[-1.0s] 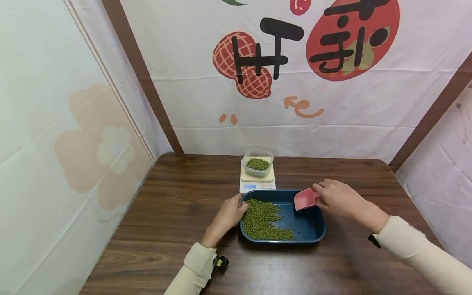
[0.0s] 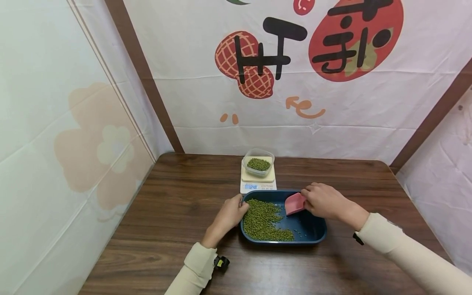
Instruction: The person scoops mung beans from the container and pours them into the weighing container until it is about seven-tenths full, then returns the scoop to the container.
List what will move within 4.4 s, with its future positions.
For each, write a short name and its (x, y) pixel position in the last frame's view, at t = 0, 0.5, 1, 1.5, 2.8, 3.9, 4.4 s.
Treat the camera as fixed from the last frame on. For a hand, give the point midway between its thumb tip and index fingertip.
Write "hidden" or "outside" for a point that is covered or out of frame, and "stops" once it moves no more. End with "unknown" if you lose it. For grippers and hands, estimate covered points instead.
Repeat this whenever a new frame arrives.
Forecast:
pink plastic scoop: (296, 203) (286, 203) (279, 203) (275, 203) (263, 207) stops
right hand: (295, 200) (285, 200) (278, 200) (273, 201) (260, 208) (263, 208) (267, 205)

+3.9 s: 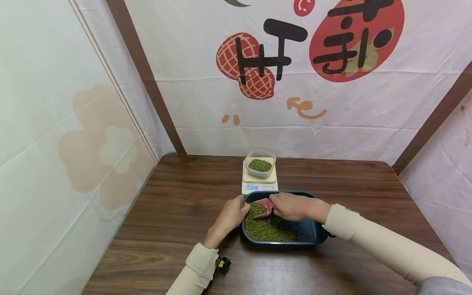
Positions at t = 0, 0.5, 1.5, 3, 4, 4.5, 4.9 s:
pink plastic scoop: (263, 207) (265, 204) (272, 194) (272, 174) (271, 164) (273, 163) (274, 161)
right hand: (264, 208) (268, 205) (277, 195) (276, 177) (273, 166) (271, 164) (276, 162)

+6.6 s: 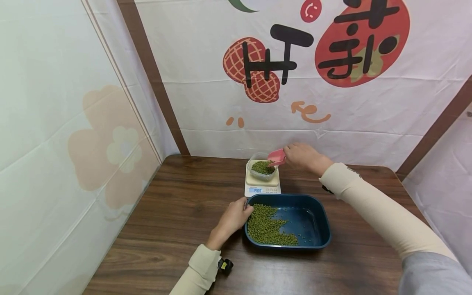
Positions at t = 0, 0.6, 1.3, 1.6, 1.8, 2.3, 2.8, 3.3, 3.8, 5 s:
pink plastic scoop: (277, 157) (278, 157) (281, 164) (284, 170) (288, 176) (297, 193) (305, 209) (312, 219) (311, 224) (294, 227)
right hand: (278, 157) (278, 156) (284, 164) (287, 170) (289, 176) (300, 193) (307, 207) (309, 216) (310, 221) (295, 227)

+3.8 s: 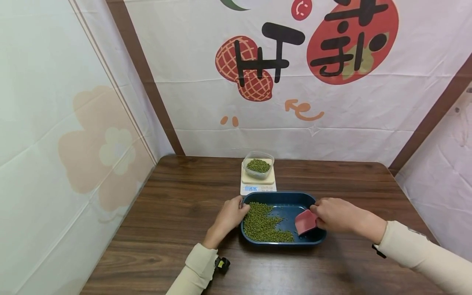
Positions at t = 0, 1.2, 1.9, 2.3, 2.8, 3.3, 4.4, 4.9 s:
pink plastic scoop: (306, 221) (289, 225) (281, 223) (277, 224) (270, 224) (264, 227) stops
right hand: (304, 218) (290, 224) (281, 223) (276, 222) (269, 223) (263, 226) stops

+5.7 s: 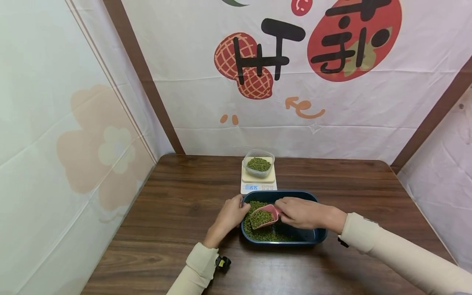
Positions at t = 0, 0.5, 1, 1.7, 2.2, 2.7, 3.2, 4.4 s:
pink plastic scoop: (265, 216) (267, 208) (269, 199) (270, 188) (271, 177) (270, 168) (269, 162) (272, 158)
right hand: (270, 215) (272, 208) (275, 201) (274, 189) (275, 181) (273, 171) (272, 166) (274, 160)

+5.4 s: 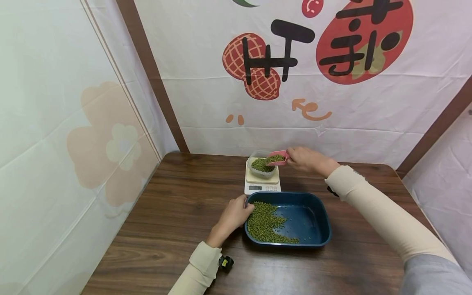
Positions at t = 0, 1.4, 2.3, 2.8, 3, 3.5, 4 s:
pink plastic scoop: (278, 157) (279, 153) (282, 153) (290, 161) (293, 165) (300, 177) (304, 191)
right hand: (280, 159) (279, 152) (283, 154) (292, 163) (295, 166) (305, 179) (307, 191)

